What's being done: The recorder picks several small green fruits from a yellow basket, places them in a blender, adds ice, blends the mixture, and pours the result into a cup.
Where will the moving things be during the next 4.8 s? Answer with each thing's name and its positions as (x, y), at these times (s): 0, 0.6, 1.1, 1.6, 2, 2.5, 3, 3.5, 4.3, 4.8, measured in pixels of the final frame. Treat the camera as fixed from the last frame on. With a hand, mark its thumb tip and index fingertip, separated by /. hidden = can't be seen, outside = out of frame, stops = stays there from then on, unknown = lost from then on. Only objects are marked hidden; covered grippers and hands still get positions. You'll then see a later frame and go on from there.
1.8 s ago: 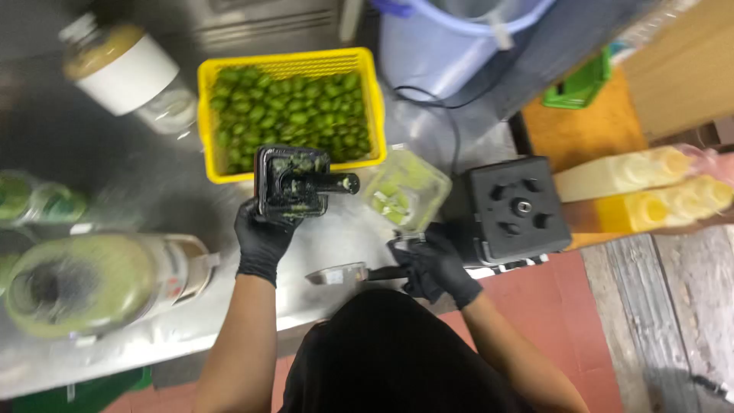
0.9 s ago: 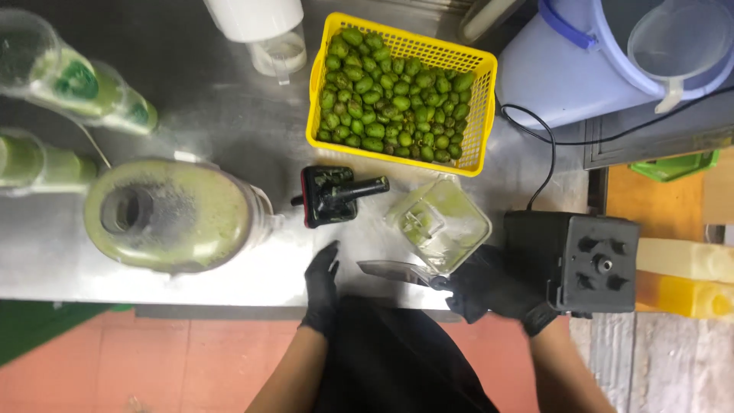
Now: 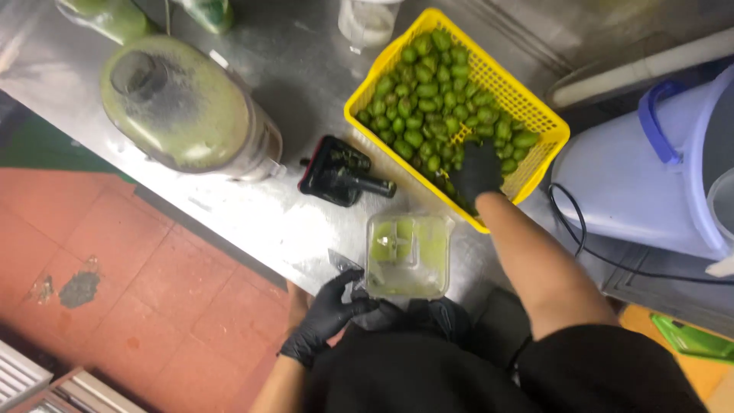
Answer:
clear blender jar: (408, 256) (404, 258) (419, 246) (418, 244) (417, 246) (421, 253) (421, 250) (411, 248) stops
handful of green fruits: hidden (501, 189) (468, 220) (447, 241) (410, 239) (406, 236) (406, 236) hidden hidden hidden
handful of green fruits: hidden hidden hidden hidden hidden hidden (475, 147) (400, 261) hidden hidden
left hand: (368, 306)/(362, 274) (373, 308)/(365, 277) (386, 299)/(378, 269) (392, 298)/(383, 270) (394, 301)/(381, 273) (392, 304)/(379, 275) (396, 301)/(383, 273) (390, 300)/(376, 272) (391, 299)/(374, 270) (392, 301)/(382, 275)
right hand: (449, 172)/(464, 150) (510, 172)/(506, 148) (457, 233)/(479, 205) (434, 259)/(444, 225) (439, 251)/(443, 224) (456, 187)/(453, 158) (477, 161)/(484, 145) (429, 246)/(425, 217) (438, 244)/(444, 209) (462, 189)/(467, 170)

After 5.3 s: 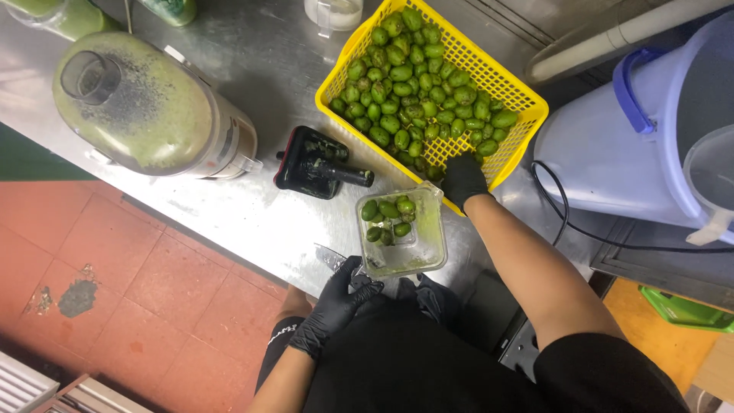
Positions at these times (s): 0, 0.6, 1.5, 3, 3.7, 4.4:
clear blender jar: (401, 233) (401, 233) (399, 233) (399, 249) stops
handful of green fruits: hidden hidden hidden (426, 144) (474, 157) hidden
left hand: (376, 289)/(361, 261) (378, 289)/(360, 260) (376, 287)/(361, 259) (372, 301)/(360, 271) stops
right hand: (447, 180)/(446, 170) (441, 227)/(446, 199) (426, 184)/(432, 163) (417, 147)/(419, 127) (465, 147)/(477, 135) (414, 160)/(420, 144)

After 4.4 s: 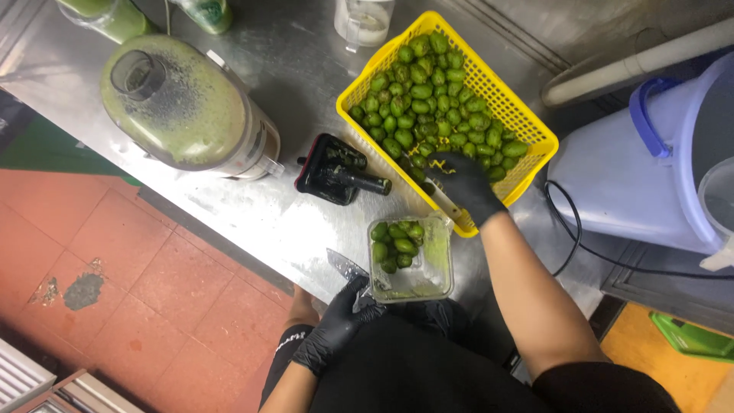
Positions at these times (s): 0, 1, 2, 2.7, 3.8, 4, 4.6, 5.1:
handful of green fruits: hidden hidden hidden hidden (461, 190) (447, 250) hidden hidden
right hand: (427, 173)/(433, 158) (432, 263)/(436, 231) (444, 165)/(437, 140) (433, 271)/(432, 239) (443, 207)/(444, 192) (427, 265)/(421, 250) (421, 151)/(420, 128) (459, 175)/(470, 159)

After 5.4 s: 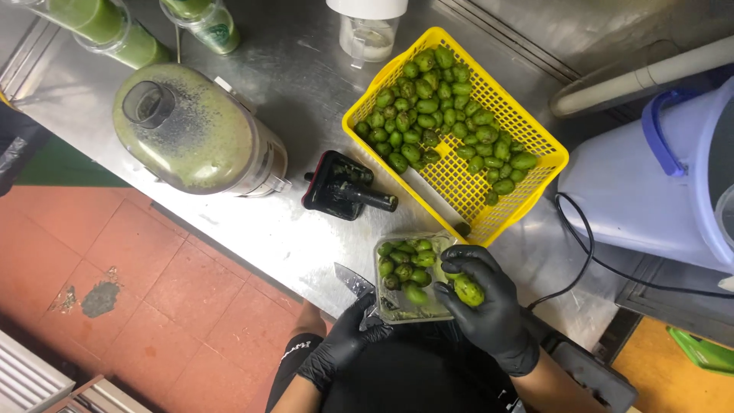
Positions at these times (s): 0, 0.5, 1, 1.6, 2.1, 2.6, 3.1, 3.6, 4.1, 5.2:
clear blender jar: (415, 279) (415, 281) (419, 288) (423, 276) (422, 276) (417, 275) (421, 275) (433, 279) (417, 287) hidden
clear plastic measuring jug: (726, 216) (726, 216) (726, 216) (726, 216) (726, 216) (726, 216) (726, 216) (726, 216) outside (717, 212)
left hand: (388, 332)/(379, 294) (385, 333)/(375, 295) (387, 338)/(378, 301) (392, 331)/(381, 294) (390, 328)/(379, 294) (383, 328)/(375, 293) (389, 329)/(382, 293) (395, 329)/(394, 292) (377, 329)/(388, 309) unknown
right hand: (438, 288)/(447, 267) (414, 297)/(411, 244) (424, 169)/(425, 141) (465, 270)/(452, 255) (447, 185)/(448, 173) (423, 151)/(431, 151) (404, 159)/(412, 151) (435, 275)/(444, 249) (715, 278)/outside (721, 208)/(728, 189)

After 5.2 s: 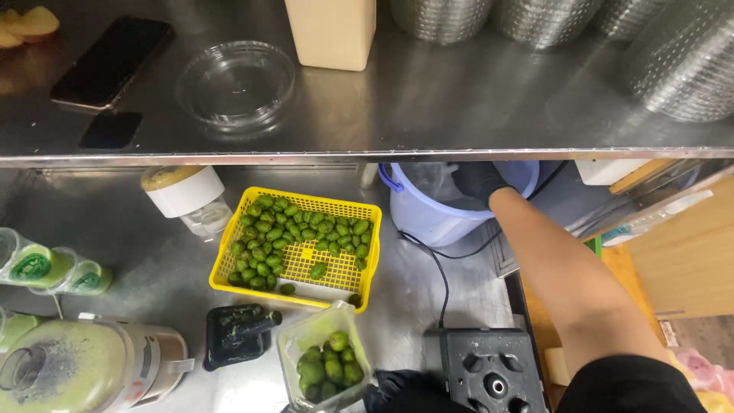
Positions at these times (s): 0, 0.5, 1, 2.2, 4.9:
black blender lid with tamper: (239, 334) (239, 334) (239, 334) (239, 334) (429, 326)
clear blender jar: hidden (401, 249) (431, 238) (446, 242) (562, 368)
clear plastic measuring jug: (434, 179) (452, 183) (484, 187) (500, 171) (450, 169)
right hand: (456, 172)/(451, 161) (481, 177)/(491, 158) (531, 188)/(541, 174) (505, 213)/(514, 209) outside/(640, 383)

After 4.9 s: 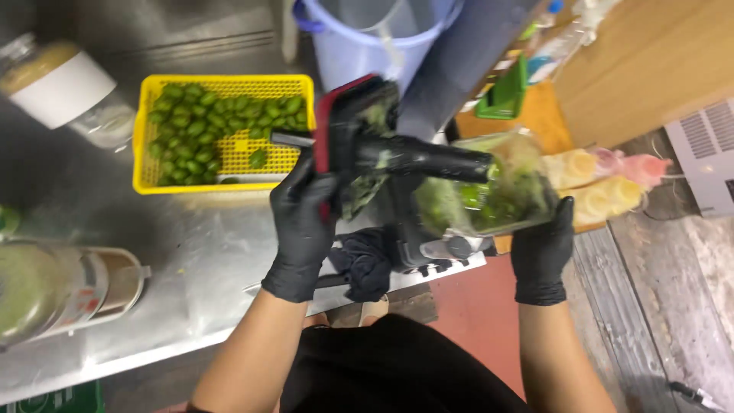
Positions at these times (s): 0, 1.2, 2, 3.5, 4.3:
black blender lid with tamper: (358, 147) (705, 193) (552, 201) (548, 211) (551, 214)
left hand: (335, 186)/(333, 155) (559, 241)/(576, 196) (482, 162)/(468, 123) (473, 165)/(478, 144) (478, 167)/(482, 146)
right hand: (574, 206)/(547, 180) (493, 295)/(478, 292) (557, 161)/(562, 126) (518, 177)/(519, 165) (518, 169)/(522, 161)

